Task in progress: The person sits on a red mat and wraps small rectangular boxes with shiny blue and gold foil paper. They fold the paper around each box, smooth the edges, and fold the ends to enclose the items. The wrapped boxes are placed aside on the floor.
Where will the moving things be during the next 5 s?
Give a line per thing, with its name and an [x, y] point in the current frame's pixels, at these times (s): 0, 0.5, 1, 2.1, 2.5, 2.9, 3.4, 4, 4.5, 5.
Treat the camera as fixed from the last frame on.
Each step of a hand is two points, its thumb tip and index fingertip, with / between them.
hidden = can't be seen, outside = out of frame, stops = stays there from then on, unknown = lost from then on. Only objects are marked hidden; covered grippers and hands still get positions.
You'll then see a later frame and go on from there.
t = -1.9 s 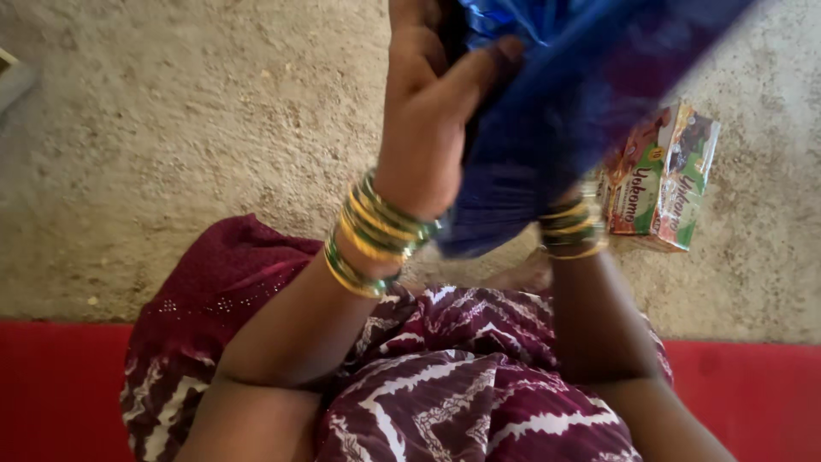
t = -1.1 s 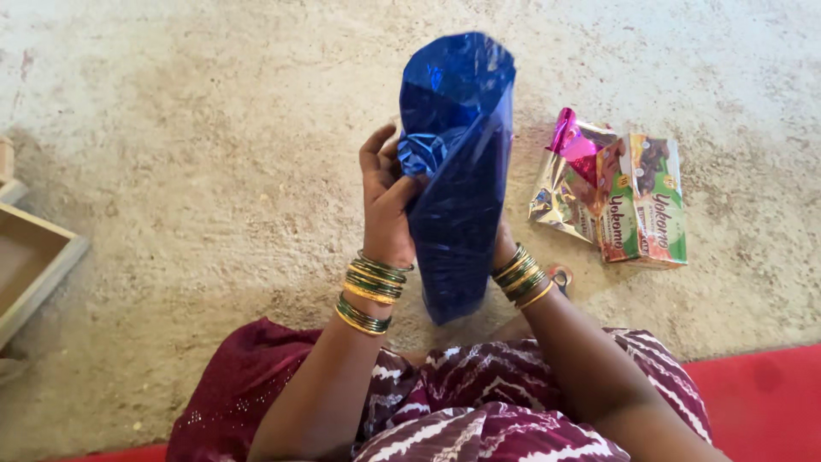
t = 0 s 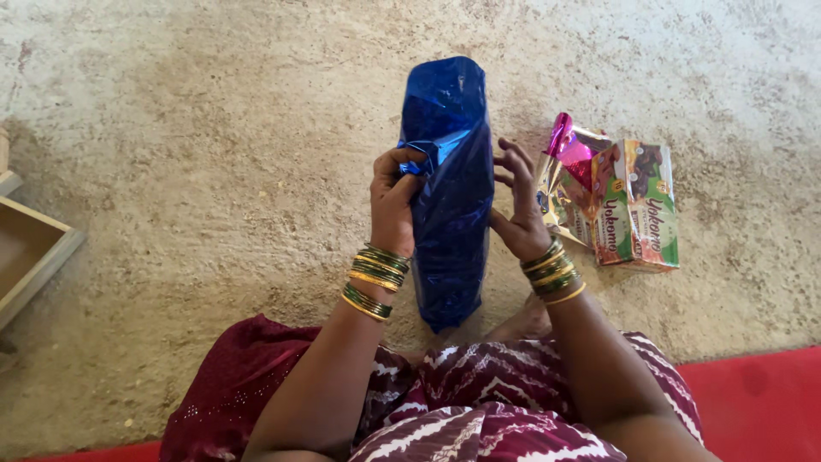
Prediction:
blue and silver foil sheet: [449, 193] [464, 205] [481, 203] [488, 224] [483, 228] [487, 231] [492, 230] [486, 235] stops
left hand: [420, 176]/[418, 156] [431, 183]/[440, 175] [435, 187]/[450, 180] [463, 207]/[474, 200] [464, 210]/[451, 155] [464, 198]/[473, 184] [483, 215]/[474, 192] [472, 208]/[473, 197] [473, 208]/[475, 197] [478, 204]/[474, 194]
right hand: [479, 210]/[505, 151] [512, 215]/[492, 182] [556, 198]/[507, 176] [501, 209]/[527, 138] [503, 206]/[512, 156] [496, 198]/[505, 177] [505, 200]/[519, 173] [524, 218]/[519, 198] [499, 220]/[494, 180] [505, 203]/[507, 197]

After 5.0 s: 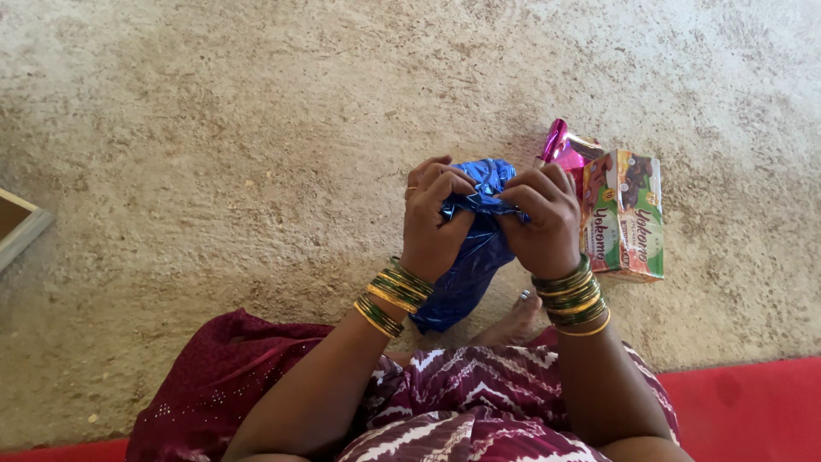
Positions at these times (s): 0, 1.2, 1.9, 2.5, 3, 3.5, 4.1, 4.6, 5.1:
blue and silver foil sheet: [480, 235] [494, 222] [481, 228] [486, 222] [488, 224] [492, 229] [538, 172] [481, 145] [436, 142]
left hand: [472, 204]/[470, 194] [490, 219]/[478, 218] [491, 220]/[477, 218] [495, 229]/[481, 227] [495, 231]/[483, 228] [479, 232]/[490, 208] [327, 160]/[343, 149] [406, 180]/[392, 146] [457, 216]/[444, 181]
right hand: [500, 205]/[503, 198] [516, 241]/[533, 185] [472, 278]/[490, 193] [483, 241]/[505, 208] [482, 260]/[507, 206] [486, 259]/[516, 203] [596, 192]/[601, 160] [609, 156]/[572, 138] [551, 166]/[511, 170]

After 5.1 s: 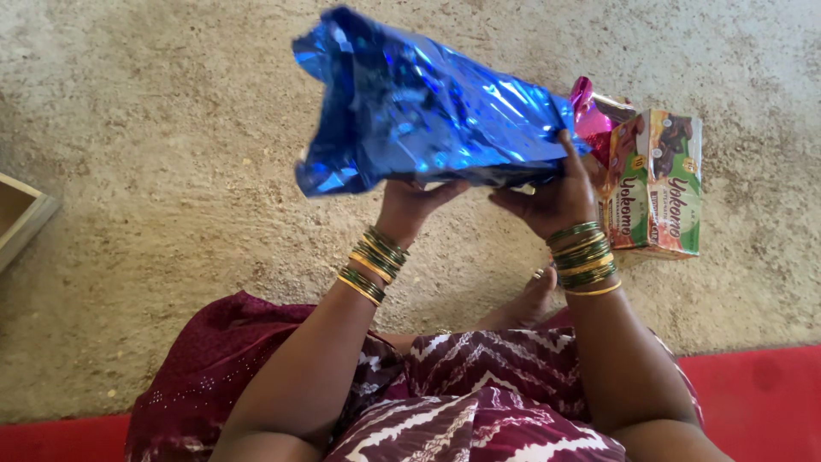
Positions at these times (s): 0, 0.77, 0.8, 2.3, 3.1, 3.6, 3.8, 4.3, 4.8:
blue and silver foil sheet: [436, 109] [363, 101] [363, 101] [444, 168] [471, 170] [462, 184] [465, 184] [426, 183] [416, 181]
left hand: [460, 192]/[445, 153] [367, 140]/[347, 99] [366, 138]/[348, 98] [393, 152]/[366, 134] [443, 209]/[403, 123] [414, 157]/[350, 108] [382, 164]/[350, 110] [230, 152]/[217, 150] [295, 258]/[270, 208]
right hand: [568, 132]/[523, 137] [503, 168]/[485, 188] [506, 170]/[495, 190] [474, 188]/[503, 139] [518, 169]/[531, 126] [556, 160]/[580, 110] [571, 162]/[591, 110] [570, 157]/[593, 123] [562, 212]/[582, 185]

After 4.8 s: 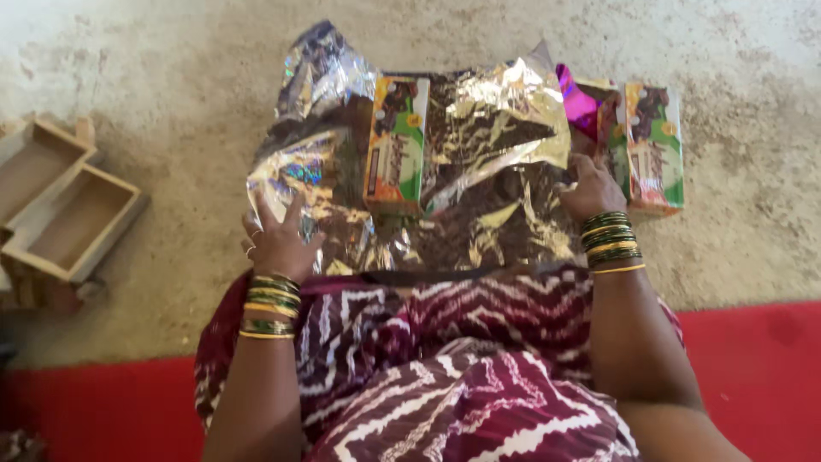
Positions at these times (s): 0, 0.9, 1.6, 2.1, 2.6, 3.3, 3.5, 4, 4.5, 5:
blue and silver foil sheet: [421, 169] [404, 174] stops
Yokomo toy car box: [648, 146] [644, 149] [732, 195] [733, 201] [733, 201] [745, 191] [740, 192] [800, 166] [645, 155] [650, 157]
folded pink and gold foil sheets: [585, 109] [585, 109] [585, 109] [596, 127] [609, 128] [590, 175] stops
left hand: [320, 240]/[299, 198] [344, 290]/[344, 277] [344, 269]/[342, 252] [387, 259]/[387, 248] [395, 265]/[395, 254] [405, 274]/[404, 260] [407, 276]/[405, 260] [405, 278]/[403, 262] [409, 276]/[406, 261] [433, 284]/[438, 261]
right hand: [558, 187]/[575, 161] [600, 194]/[655, 176] [679, 218]/[744, 236] [562, 173]/[562, 137] [589, 166]/[585, 155] [680, 210]/[737, 190] [691, 223]/[772, 231] [730, 203]/outside [633, 199]/[693, 172] [555, 222]/[563, 195]

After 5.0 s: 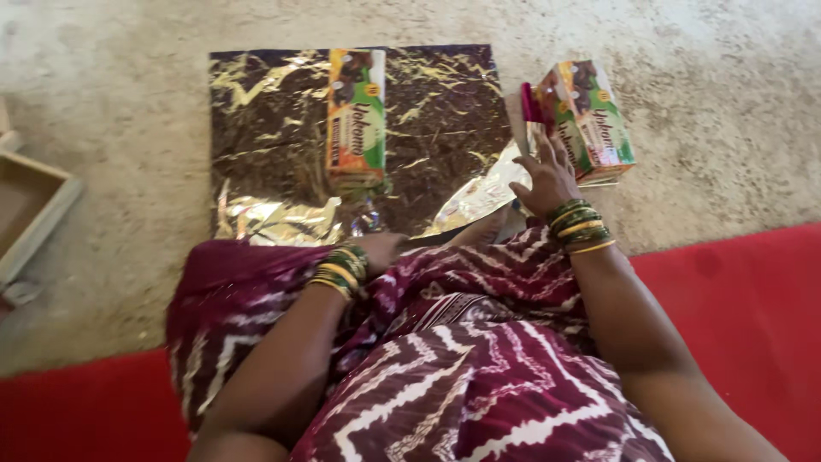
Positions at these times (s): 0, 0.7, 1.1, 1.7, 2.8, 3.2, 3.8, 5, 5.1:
Yokomo toy car box: [357, 118] [357, 118] [357, 115] [357, 116] [381, 115] [385, 120] [386, 122] stops
left hand: [403, 255]/[406, 235] [418, 288]/[431, 275] [369, 188]/[312, 158] [382, 183]/[309, 149] [412, 178]/[347, 157] [417, 185]/[348, 158] [418, 186]/[353, 150] [423, 188]/[358, 148] [423, 189]/[360, 149]
right hand: [511, 185]/[515, 161] [438, 265]/[442, 261] [444, 263]/[445, 261] [440, 268]/[441, 269] [439, 272]/[437, 269] stops

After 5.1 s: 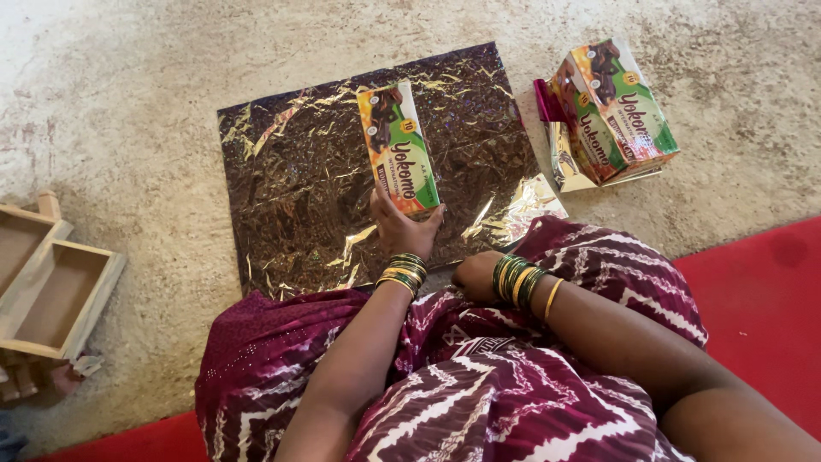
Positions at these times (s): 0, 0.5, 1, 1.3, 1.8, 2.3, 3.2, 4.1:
left hand: [442, 208]/[372, 179] [446, 207]/[378, 176] [450, 263]/[429, 231] [440, 326]/[434, 326] [421, 278]/[427, 264] [416, 265]/[421, 249] [442, 265]/[426, 235] [438, 198]/[366, 165]
right hand: [465, 293]/[463, 290] [464, 292]/[463, 288] [525, 183]/[545, 176] [510, 197]/[535, 180] [541, 191]/[553, 176] [502, 175]/[517, 172] [507, 188]/[516, 179] [496, 196]/[497, 193]

